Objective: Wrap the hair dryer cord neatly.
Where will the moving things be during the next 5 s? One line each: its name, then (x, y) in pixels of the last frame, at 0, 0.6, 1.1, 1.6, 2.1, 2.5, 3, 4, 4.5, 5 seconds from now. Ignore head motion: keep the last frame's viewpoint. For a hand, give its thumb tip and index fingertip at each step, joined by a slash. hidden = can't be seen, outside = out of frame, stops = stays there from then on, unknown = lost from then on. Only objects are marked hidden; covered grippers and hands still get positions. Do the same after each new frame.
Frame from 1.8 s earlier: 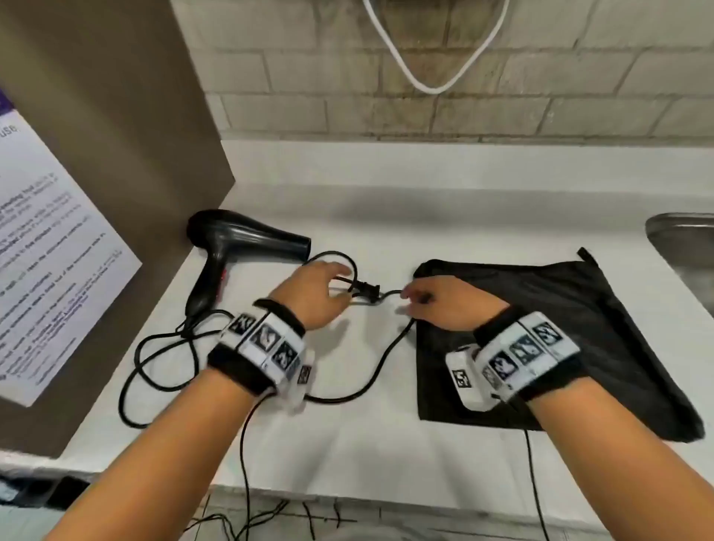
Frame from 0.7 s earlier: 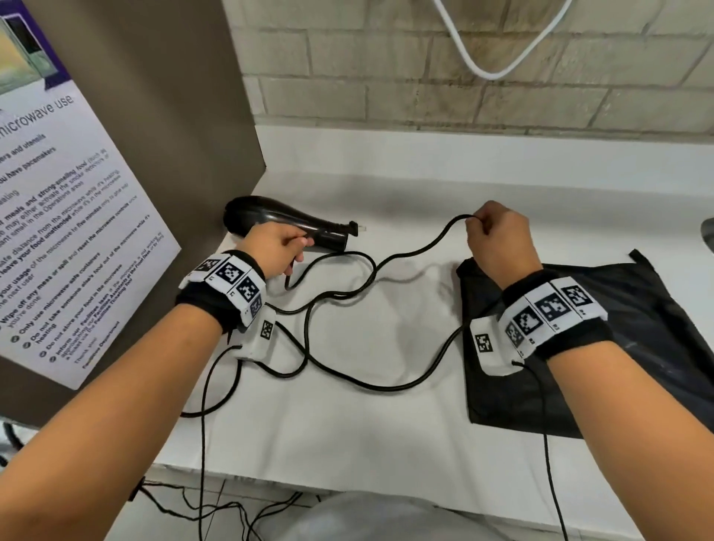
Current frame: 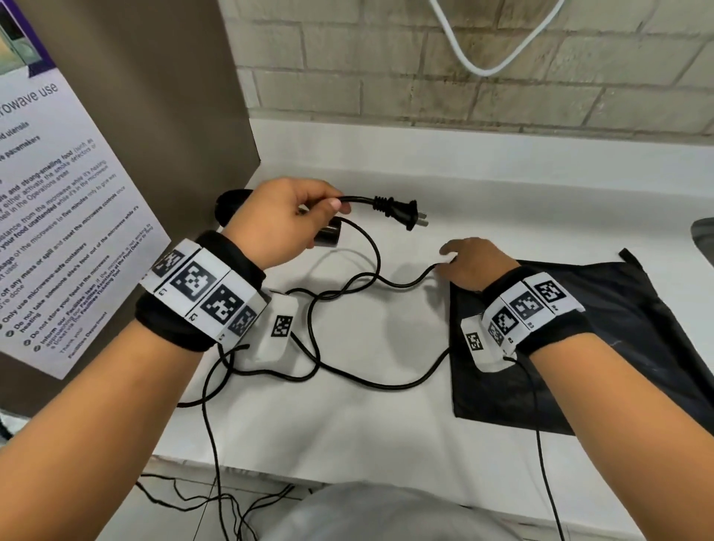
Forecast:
black hair dryer power cord: (346, 290) (355, 281) (353, 283) (382, 255) (401, 279) (342, 249) (363, 264) (377, 253) (369, 262) (355, 256)
left hand: (334, 197)/(350, 207) (363, 247)/(366, 254) (339, 230)/(346, 232) (382, 287)/(379, 271) (386, 284)/(397, 299) (351, 211)/(355, 223) (363, 236)/(376, 226) (313, 225)/(331, 220) (308, 192)/(336, 180) (319, 163)/(350, 145)
right hand: (439, 262)/(439, 248) (438, 213)/(433, 229) (428, 233)/(425, 250) (426, 212)/(419, 225) (461, 211)/(452, 225) (471, 220)/(460, 236) (422, 232)/(421, 228) (480, 240)/(458, 239) (412, 306)/(429, 322) (386, 205)/(377, 183)

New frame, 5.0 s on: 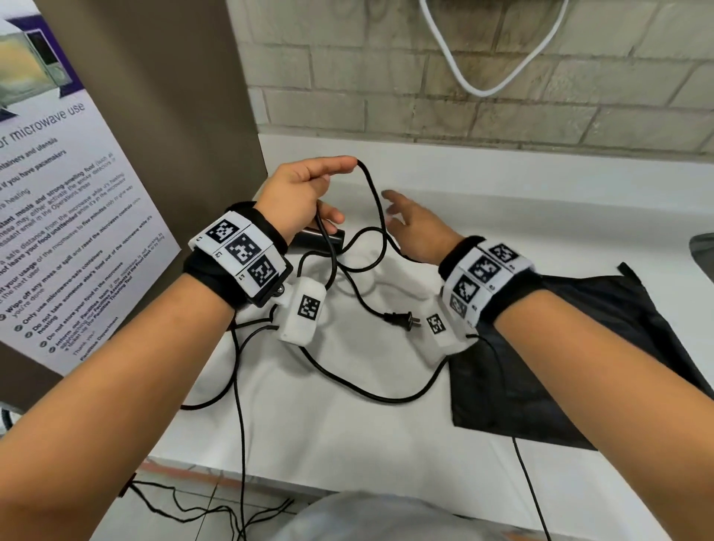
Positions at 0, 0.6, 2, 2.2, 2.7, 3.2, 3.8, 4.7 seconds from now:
black hair dryer power cord: (357, 265) (377, 237) (361, 259) (356, 261) (345, 268) (370, 247) (384, 179) (380, 170)
left hand: (324, 177)/(353, 160) (338, 226)/(338, 197) (329, 253)/(331, 261) (306, 270)/(318, 261) (298, 330)/(312, 294) (294, 196)/(299, 203) (428, 260)/(425, 249) (406, 164)/(432, 172)
right hand: (387, 217)/(379, 196) (427, 149)/(426, 147) (384, 260)/(377, 247) (406, 229)/(394, 234) (431, 226)/(401, 220) (409, 298)/(424, 295) (385, 191)/(386, 210) (423, 197)/(407, 192)

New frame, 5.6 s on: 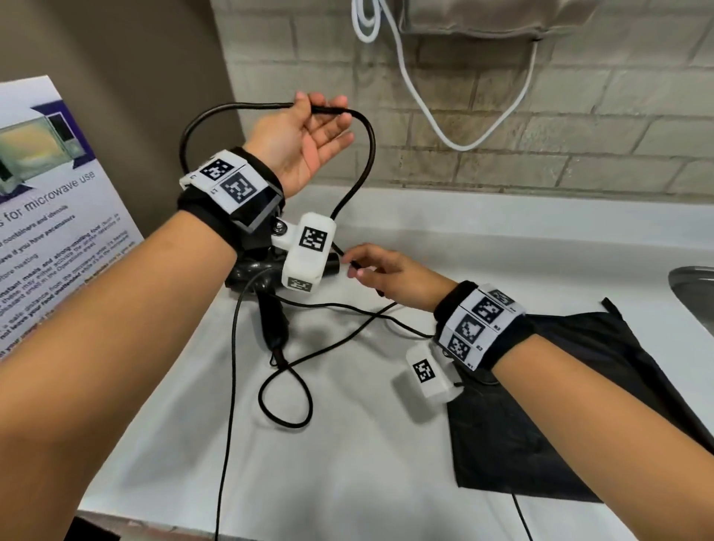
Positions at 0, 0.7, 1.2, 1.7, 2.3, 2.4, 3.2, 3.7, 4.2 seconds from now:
black hair dryer: (266, 281) (266, 281) (265, 274) (267, 271) (267, 274) (267, 273) (300, 295) (308, 283) (296, 308)
black hair dryer power cord: (351, 195) (380, 312) (352, 304) (375, 308) (382, 300) (383, 295) (362, 272) (393, 256) (345, 251)
left hand: (300, 96)/(322, 101) (333, 278)/(342, 294) (251, 338)/(289, 325) (281, 301)/(287, 293) (277, 351)/(305, 340) (290, 356)/(297, 345) (302, 202)/(294, 249) (312, 174)/(321, 187) (296, 153)/(325, 148)
right hand: (354, 272)/(341, 260) (463, 272)/(474, 265) (323, 358)/(310, 356) (322, 366)/(311, 356) (332, 346)/(325, 345) (333, 324)/(330, 330) (361, 258)/(374, 277) (433, 202)/(423, 228) (363, 292)/(342, 249)

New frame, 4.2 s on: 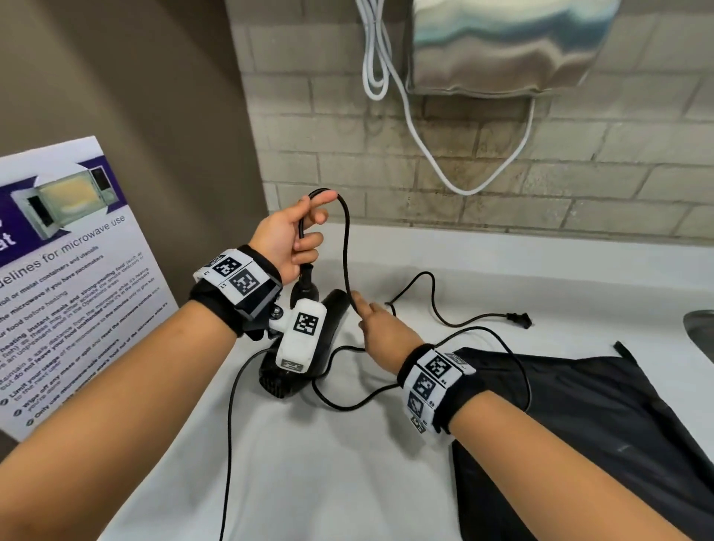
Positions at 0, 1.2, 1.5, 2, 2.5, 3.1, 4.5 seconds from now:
black hair dryer: (301, 346) (293, 362) (299, 349) (303, 351) (303, 352) (309, 345) (298, 357)
black hair dryer power cord: (351, 290) (336, 227) (341, 245) (347, 249) (349, 247) (331, 247) (333, 251)
left hand: (308, 199)/(334, 195) (332, 179)/(375, 218) (332, 196)/(328, 236) (338, 203)/(349, 226) (337, 205)/(357, 234) (315, 195)/(330, 223) (342, 211)/(362, 238)
right hand: (368, 330)/(348, 287) (348, 212)/(344, 197) (354, 212)/(348, 231) (351, 200)/(362, 239) (360, 207)/(353, 202) (379, 240)/(363, 246) (318, 253)/(339, 221)

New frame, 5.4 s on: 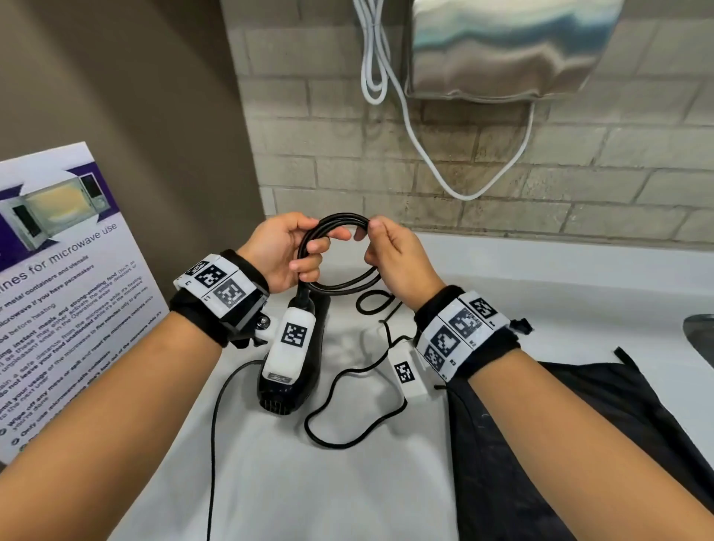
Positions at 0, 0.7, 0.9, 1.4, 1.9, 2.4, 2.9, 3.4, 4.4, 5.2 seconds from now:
black hair dryer: (292, 366) (309, 357) (306, 355) (294, 362) (299, 363) (313, 363) (315, 358) (309, 366) (290, 379) (305, 364)
black hair dryer power cord: (340, 253) (331, 252) (330, 239) (321, 236) (347, 240) (346, 249) (337, 255) (330, 251) (319, 264) (318, 255)
left hand: (314, 222)/(350, 236) (322, 204)/(344, 226) (306, 192)/(330, 210) (284, 186)/(313, 203) (324, 191)/(349, 210) (328, 211)/(344, 233) (323, 205)/(365, 218) (326, 205)/(358, 211) (325, 186)/(337, 198) (329, 193)/(353, 218)
right hand: (371, 219)/(359, 239) (365, 242)/(360, 257) (367, 264)/(355, 257) (419, 292)/(416, 305) (368, 280)/(384, 231) (374, 210)/(373, 238) (369, 233)/(363, 257) (350, 284)/(345, 294) (347, 328)/(334, 311) (334, 252)/(325, 238)

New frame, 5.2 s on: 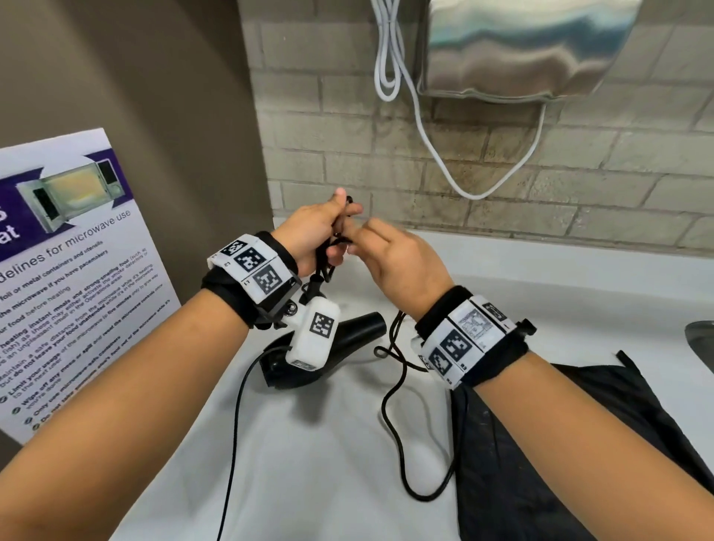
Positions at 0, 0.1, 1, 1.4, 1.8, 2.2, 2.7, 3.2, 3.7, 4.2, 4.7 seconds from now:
black hair dryer: (315, 355) (315, 355) (323, 351) (331, 347) (332, 345) (331, 346) (333, 346) (319, 339) (327, 344) (318, 335) (324, 339)
black hair dryer power cord: (331, 248) (330, 250) (363, 270) (367, 255) (365, 258) (361, 262) (362, 262) (336, 252) (352, 259) (342, 248) (345, 260)
left hand: (344, 186)/(366, 211) (345, 190)/(364, 209) (379, 194)/(389, 277) (367, 231)/(377, 243) (355, 232)/(368, 239) (352, 206)/(361, 248) (362, 209)/(353, 252) (319, 201)/(314, 236) (335, 208)/(354, 243) (313, 197)/(333, 225) (342, 209)/(324, 239)
right hand: (348, 244)/(339, 230) (344, 257)/(335, 248) (351, 250)/(360, 247) (377, 216)/(375, 227) (379, 216)/(376, 235) (376, 213)/(364, 232) (369, 240)/(360, 222) (413, 232)/(406, 240) (366, 229)/(362, 229) (365, 271)/(375, 250) (407, 257)/(402, 268)

